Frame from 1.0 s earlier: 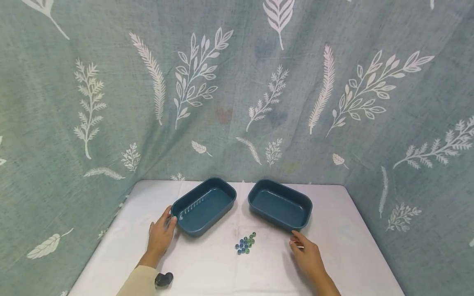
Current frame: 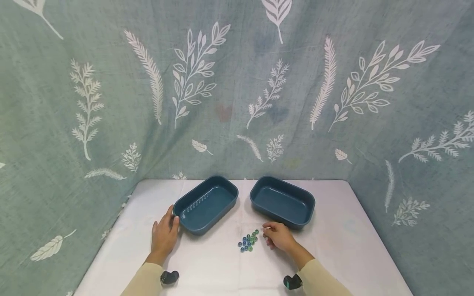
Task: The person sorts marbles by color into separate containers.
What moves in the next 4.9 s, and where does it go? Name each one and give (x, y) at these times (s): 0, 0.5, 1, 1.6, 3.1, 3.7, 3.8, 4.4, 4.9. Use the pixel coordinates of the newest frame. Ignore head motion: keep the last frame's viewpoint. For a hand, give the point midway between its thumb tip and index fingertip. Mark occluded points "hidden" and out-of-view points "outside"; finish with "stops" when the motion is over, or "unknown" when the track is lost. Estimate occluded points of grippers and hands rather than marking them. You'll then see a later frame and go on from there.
green glass marble: (257, 232) (257, 232) (256, 232) (256, 232) (260, 221) (267, 200) (268, 199) hidden hidden
right hand: (254, 227) (250, 226) (247, 229) (247, 231) (252, 216) (260, 197) (261, 196) (267, 202) (268, 206)

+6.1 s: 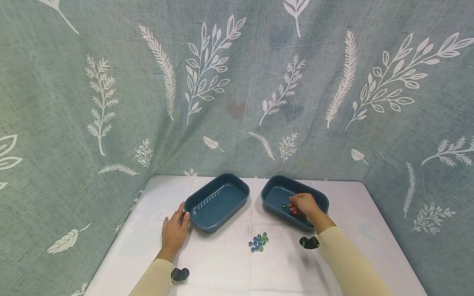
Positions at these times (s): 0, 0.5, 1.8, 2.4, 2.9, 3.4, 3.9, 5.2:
green glass marble: (266, 239) (266, 239) (266, 239) (266, 239) (266, 239) (266, 240) (267, 240) (283, 223)
right hand: (281, 199) (282, 201) (266, 232) (260, 235) (258, 236) (257, 238) (258, 237) (273, 219)

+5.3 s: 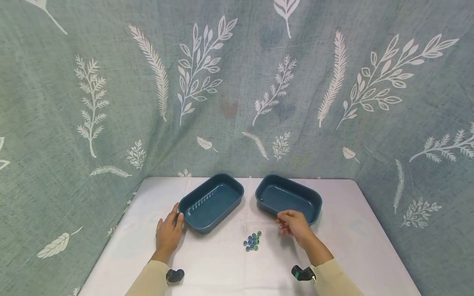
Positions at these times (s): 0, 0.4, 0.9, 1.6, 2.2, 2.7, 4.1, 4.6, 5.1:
green glass marble: (278, 220) (282, 210) (286, 201) (285, 196) (285, 199) hidden hidden hidden hidden
right hand: (269, 215) (272, 205) (277, 197) (276, 191) (275, 196) (276, 198) (280, 201) (273, 214) (264, 227)

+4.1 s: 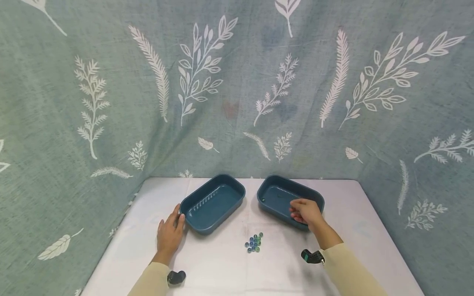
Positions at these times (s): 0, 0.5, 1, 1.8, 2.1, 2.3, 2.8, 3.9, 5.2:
green glass marble: (261, 234) (261, 234) (261, 234) (261, 234) (260, 234) (260, 235) (260, 235) (268, 232) (281, 217)
right hand: (282, 202) (275, 215) (266, 228) (254, 231) (252, 232) (251, 233) (251, 234) (259, 230) (272, 212)

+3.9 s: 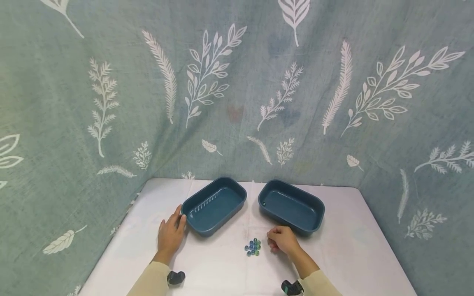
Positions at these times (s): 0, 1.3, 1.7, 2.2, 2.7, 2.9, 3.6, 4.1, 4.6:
green glass marble: (268, 236) (282, 221) (290, 212) (292, 209) hidden hidden hidden hidden hidden
right hand: (259, 234) (273, 216) (280, 207) (282, 205) (284, 210) (284, 210) (285, 212) (286, 213) (283, 206)

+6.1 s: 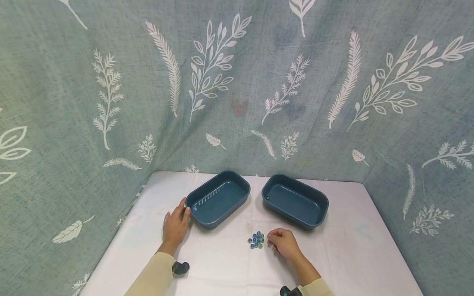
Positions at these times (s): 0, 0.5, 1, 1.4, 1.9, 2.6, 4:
green glass marble: (262, 240) (262, 240) (262, 241) (263, 240) (265, 239) (279, 215) (292, 200)
right hand: (259, 236) (255, 237) (253, 239) (254, 238) (256, 236) (270, 212) (283, 197)

